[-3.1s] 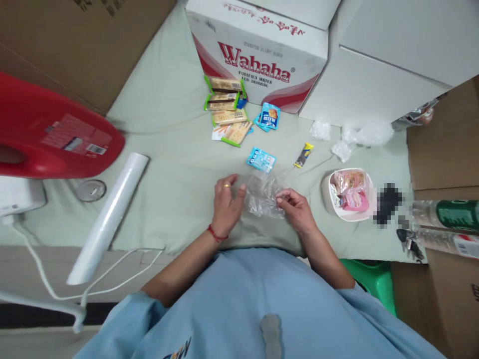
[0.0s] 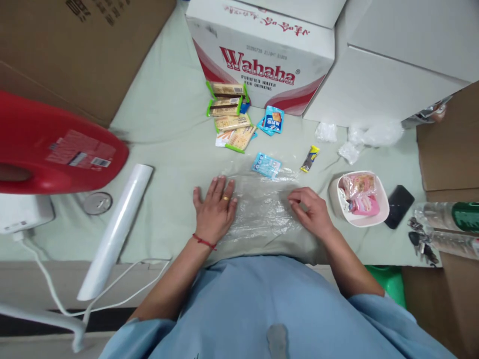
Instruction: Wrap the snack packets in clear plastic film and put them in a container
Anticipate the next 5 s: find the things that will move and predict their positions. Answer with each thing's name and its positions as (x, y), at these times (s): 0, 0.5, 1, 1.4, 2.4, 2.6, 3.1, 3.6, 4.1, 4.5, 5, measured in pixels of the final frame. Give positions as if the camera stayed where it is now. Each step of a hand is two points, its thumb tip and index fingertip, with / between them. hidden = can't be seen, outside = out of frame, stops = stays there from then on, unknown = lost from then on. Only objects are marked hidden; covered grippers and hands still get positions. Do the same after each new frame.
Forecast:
green-edged wafer packets: (237, 131) (231, 132) (227, 123) (293, 147) (268, 197) (259, 202) (258, 206) (266, 196) (251, 198) (251, 200) (267, 191)
left hand: (237, 201)/(237, 181) (241, 207)/(244, 189) (241, 207)/(243, 190) (240, 207)/(244, 190) (241, 207)/(242, 188) (241, 208)/(241, 189) (241, 208)/(241, 189) (240, 208)/(241, 190) (225, 210)/(223, 193) stops
right hand: (295, 199)/(289, 199) (245, 141)/(231, 136) (231, 124)/(227, 118) (294, 146)/(295, 143) (277, 203)/(268, 192) (259, 216)/(255, 204) (260, 216)/(256, 194) (268, 206)/(262, 187) (254, 207)/(248, 188) (255, 206)/(253, 187) (276, 194)/(274, 186)

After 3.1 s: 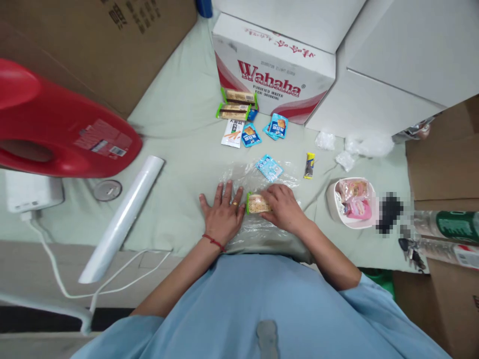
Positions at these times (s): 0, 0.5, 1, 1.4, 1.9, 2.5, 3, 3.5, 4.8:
green-edged wafer packets: (260, 202) (269, 193) (254, 195) (254, 197) (269, 190) (263, 196) (258, 185) (249, 193) (252, 197)
left hand: (243, 204)/(244, 187) (242, 204)/(244, 188) (228, 205)/(227, 190) (227, 206)/(225, 190) (228, 205)/(225, 189) (228, 206)/(227, 189) (227, 206)/(227, 189) (227, 206)/(226, 189) (229, 205)/(229, 183)
right hand: (261, 213)/(258, 192) (269, 204)/(265, 185) (255, 205)/(251, 186) (257, 203)/(256, 186) (276, 194)/(275, 186) (264, 201)/(267, 190) (261, 192)/(257, 183) (248, 202)/(249, 183) (410, 148)/(403, 148)

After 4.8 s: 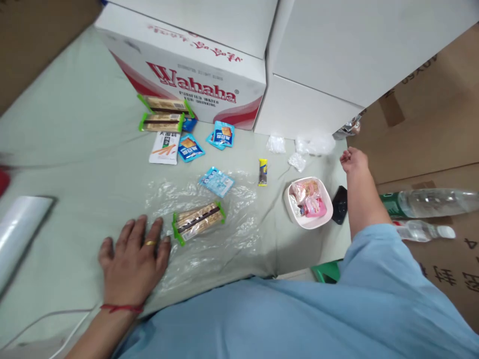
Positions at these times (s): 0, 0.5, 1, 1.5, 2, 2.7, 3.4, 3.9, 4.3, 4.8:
clear plastic film sheet: (202, 231) (202, 231) (202, 231) (202, 231) (202, 231) (202, 231) (209, 204) (208, 204) (211, 201) (208, 205)
green-edged wafer packets: (199, 221) (199, 221) (199, 221) (197, 222) (202, 217) (209, 216) stops
left hand: (166, 240)/(160, 213) (169, 238)/(163, 211) (165, 238)/(158, 216) (165, 235)/(163, 214) (166, 238)/(163, 216) (149, 291)/(171, 265) (89, 223)/(95, 214) (189, 232)/(201, 218) (181, 225)/(196, 211) (179, 225)/(192, 210)
right hand: (349, 145)/(344, 145) (351, 112)/(341, 115) (354, 127)/(354, 136) (217, 231)/(197, 220) (201, 230)/(190, 212) (242, 263)/(233, 255) (247, 188)/(245, 186) (205, 185)/(200, 171) (199, 179)/(197, 179) (199, 192)/(195, 188)

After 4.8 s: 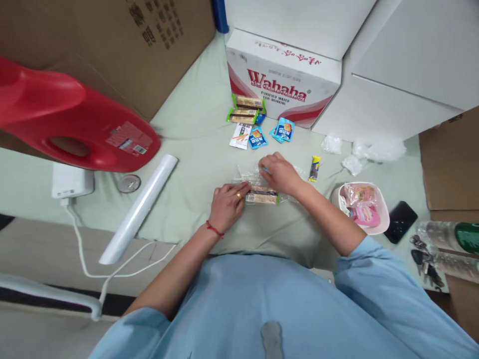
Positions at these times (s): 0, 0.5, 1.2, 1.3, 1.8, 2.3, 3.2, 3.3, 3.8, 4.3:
clear plastic film sheet: (262, 186) (262, 186) (260, 185) (256, 190) (259, 189) (254, 188) (264, 190) (264, 192) (261, 192) (251, 187)
green-edged wafer packets: (262, 195) (262, 195) (262, 195) (257, 194) (255, 191) (254, 190) (253, 189) (255, 190) (255, 191) (251, 187)
left hand: (242, 196)/(252, 187) (236, 187)/(231, 185) (240, 182)/(233, 180) (237, 181)/(233, 181) (229, 179)/(222, 185) (229, 182)/(220, 174) (253, 200)/(261, 188) (255, 203)/(265, 192) (259, 203)/(268, 195) (258, 207)/(267, 199)

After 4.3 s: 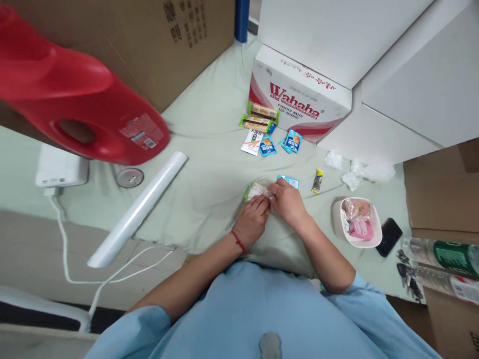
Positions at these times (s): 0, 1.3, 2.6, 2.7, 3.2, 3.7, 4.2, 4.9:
clear plastic film sheet: (259, 192) (256, 190) (362, 226) (358, 227) stops
green-edged wafer packets: (258, 192) (256, 190) (361, 226) (357, 227) stops
clear plastic film sheet: (351, 181) (351, 181) (351, 181) (351, 181) (351, 181) (351, 181) (349, 180) (279, 206)
left hand: (265, 213)/(274, 206) (245, 211)/(249, 207) (274, 226)/(271, 217) (274, 226)/(271, 218) (273, 226)/(273, 220) (271, 222)/(274, 220) (270, 224)/(272, 223) (269, 208)/(261, 210)
right hand: (273, 195)/(267, 193) (259, 199)/(253, 186) (368, 228)/(374, 223) (368, 230)/(373, 225) (366, 234)/(371, 234) (371, 207)/(365, 207) (350, 177)/(348, 176) (291, 208)/(290, 208)

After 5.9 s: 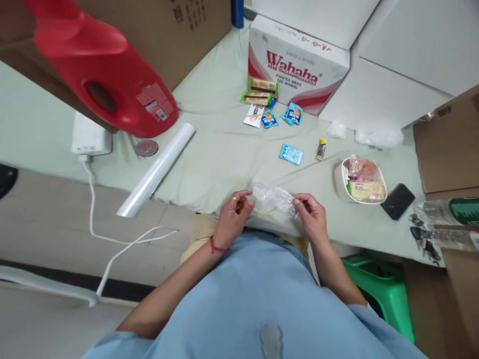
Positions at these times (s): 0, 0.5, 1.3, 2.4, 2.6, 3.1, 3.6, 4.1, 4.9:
clear plastic film sheet: (273, 200) (269, 204) (272, 194) (282, 195) (282, 192) (284, 196) (278, 184) (276, 183) (260, 169)
left hand: (253, 200)/(252, 196) (255, 198)/(256, 197) (244, 193)/(248, 196) (266, 187)/(267, 190) (265, 188)/(266, 189) (270, 192)/(270, 197) (239, 187)/(245, 187) (252, 187)/(254, 186) (262, 171)/(260, 178)
right hand: (293, 200)/(292, 201) (285, 209)/(282, 208) (282, 175)/(284, 180) (283, 177)/(278, 181) (287, 170)/(284, 178) (280, 175)/(280, 182) (301, 157)/(300, 164) (303, 156)/(302, 164) (307, 173)/(303, 181)

